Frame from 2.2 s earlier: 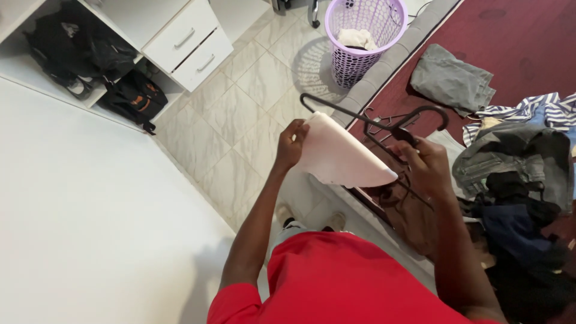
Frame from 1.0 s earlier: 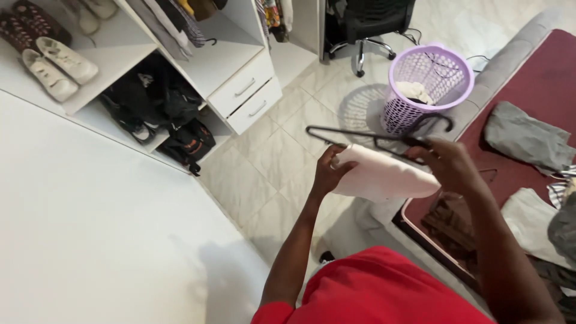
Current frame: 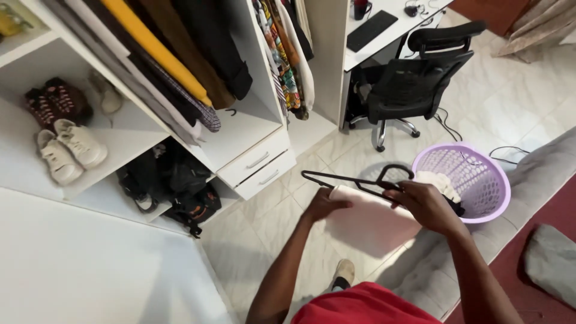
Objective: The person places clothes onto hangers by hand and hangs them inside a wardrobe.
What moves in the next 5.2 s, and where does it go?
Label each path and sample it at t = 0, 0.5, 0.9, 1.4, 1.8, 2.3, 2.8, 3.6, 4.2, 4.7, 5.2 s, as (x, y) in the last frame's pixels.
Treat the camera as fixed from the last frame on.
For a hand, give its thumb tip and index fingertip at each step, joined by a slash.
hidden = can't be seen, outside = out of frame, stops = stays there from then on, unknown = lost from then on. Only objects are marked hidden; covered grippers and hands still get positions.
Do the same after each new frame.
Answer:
pale cream folded garment: (371, 221) (365, 141) (348, 111) (350, 42) (350, 1) outside outside outside outside outside outside
black plastic hanger: (373, 185) (375, 116) (379, 86) (369, 15) outside outside outside outside hidden hidden hidden
left hand: (346, 205)/(345, 194) (339, 124)/(336, 112) (336, 73)/(335, 72) (339, 12)/(336, 11) outside outside outside outside outside (344, 65)/(342, 66) (407, 152)/(407, 153)
right hand: (392, 193)/(393, 195) (393, 125)/(390, 126) (396, 111)/(394, 111) (376, 39)/(370, 32) outside outside outside outside outside (357, 90)/(357, 88) (417, 158)/(412, 160)

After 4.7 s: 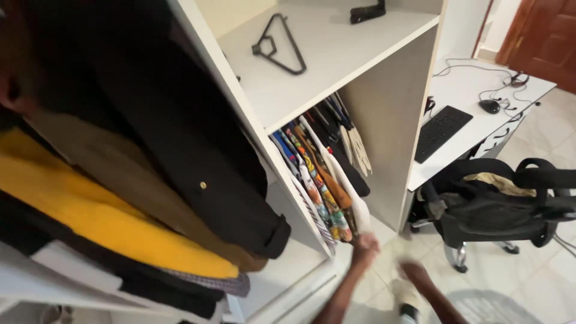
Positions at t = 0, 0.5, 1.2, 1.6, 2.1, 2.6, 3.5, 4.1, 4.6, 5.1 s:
left hand: (378, 237)/(376, 237) outside outside outside outside outside outside outside unknown
right hand: (400, 257)/(399, 251) outside outside outside outside unknown

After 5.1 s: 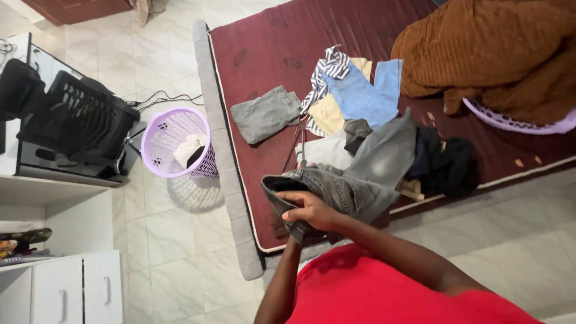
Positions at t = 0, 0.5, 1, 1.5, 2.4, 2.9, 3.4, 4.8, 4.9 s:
dark grey faded jeans: (351, 180) (350, 189) (363, 177) (357, 172) (343, 165) (324, 195) (281, 128) (257, 142) (250, 133)
left hand: (299, 203)/(300, 190) (330, 212)/(329, 198) (323, 217)/(327, 204) (308, 186)/(310, 176) (263, 180)/(270, 175) (206, 198)/(217, 185) (215, 165)/(223, 153) (237, 170)/(246, 152) (227, 167)/(238, 148)
right hand: (287, 219)/(272, 199) (289, 255)/(282, 233) (309, 214)/(305, 203) (327, 202)/(330, 188) (398, 163)/(393, 162) (433, 157)/(410, 163) (326, 110)/(322, 106) (258, 189)/(249, 154) (261, 194)/(261, 162)

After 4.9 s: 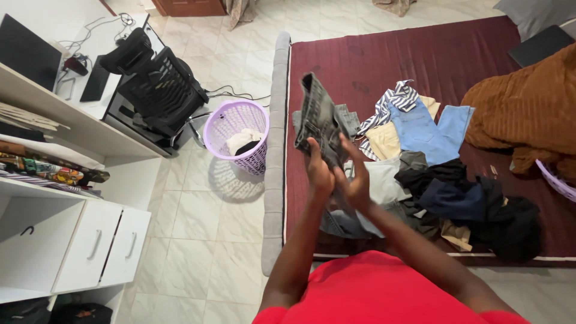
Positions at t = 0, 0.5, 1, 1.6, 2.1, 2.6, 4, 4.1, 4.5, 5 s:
dark grey faded jeans: (324, 126) (318, 116) (286, 125) (333, 175) (323, 170) (344, 198) (348, 188) (346, 186) (336, 182) (331, 178)
left hand: (309, 142)/(320, 130) (308, 132)/(322, 133) (221, 160)/(234, 126) (322, 174)/(326, 166) (303, 171)/(308, 164) (317, 185)/(319, 179) (317, 175)/(315, 175) (320, 173)/(316, 172) (319, 171)/(298, 154) (310, 174)/(292, 160)
right hand: (333, 173)/(342, 144) (335, 168)/(341, 156) (367, 153)/(368, 140) (344, 201)/(344, 181) (364, 173)/(357, 161) (364, 170)/(361, 162) (366, 164)/(366, 161) (368, 163)/(367, 158) (367, 164)/(361, 153) (353, 166)/(351, 152)

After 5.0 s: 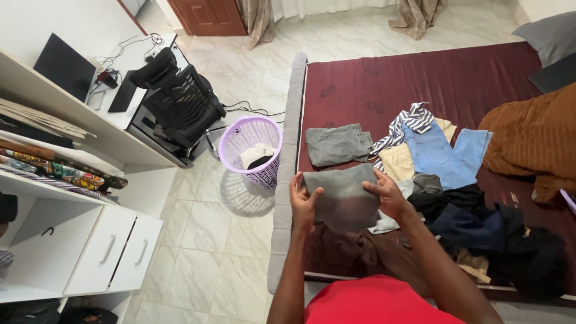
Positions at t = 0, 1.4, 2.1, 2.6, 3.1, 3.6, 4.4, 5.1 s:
black plastic hanger: (366, 173) (366, 173) (366, 173) (366, 173) (361, 167) (358, 193) (285, 254) (270, 258)
dark grey faded jeans: (342, 196) (343, 217) (335, 198) (324, 189) (309, 188) (282, 186) (222, 246) (262, 246)
left hand: (321, 191)/(303, 175) (334, 203)/(336, 196) (330, 199)/(327, 194) (323, 201)/(315, 200) (304, 201)/(292, 198) (285, 194)/(281, 187) (214, 261)/(203, 245) (287, 267)/(289, 279)
right hand: (364, 185)/(363, 171) (370, 192)/(363, 189) (388, 192)/(385, 189) (373, 212)/(377, 210) (370, 203)/(369, 206) (391, 196)/(387, 199) (340, 222)/(336, 227) (321, 198)/(319, 207)

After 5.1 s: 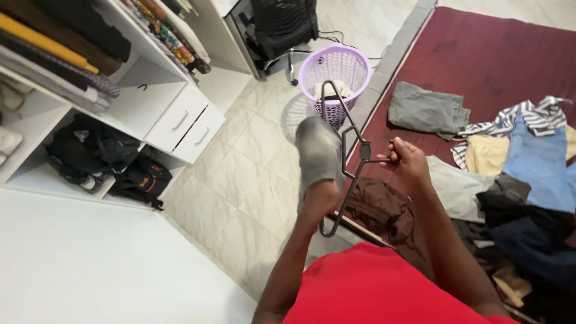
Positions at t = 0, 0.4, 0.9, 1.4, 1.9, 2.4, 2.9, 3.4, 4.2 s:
black plastic hanger: (349, 155) (344, 164) (294, 181) (249, 188) (204, 198) (186, 160) (127, 103) (54, 62) (52, 64)
dark grey faded jeans: (320, 157) (334, 184) (322, 186) (291, 191) (273, 197) (258, 168) (219, 119) (161, 107) (164, 112)
left hand: (334, 185)/(330, 195) (345, 200)/(343, 204) (319, 197)/(318, 205) (284, 206)/(289, 204) (230, 229)/(247, 221) (244, 194)/(236, 198) (188, 152)/(181, 147) (125, 125)/(120, 116) (133, 126)/(133, 128)
right hand: (398, 139)/(391, 147) (367, 128)/(365, 131) (314, 159)/(318, 148) (286, 158)/(290, 164) (264, 161)/(272, 163) (236, 141)/(248, 140) (237, 99)/(243, 101) (184, 95)/(190, 85) (169, 75)/(175, 76)

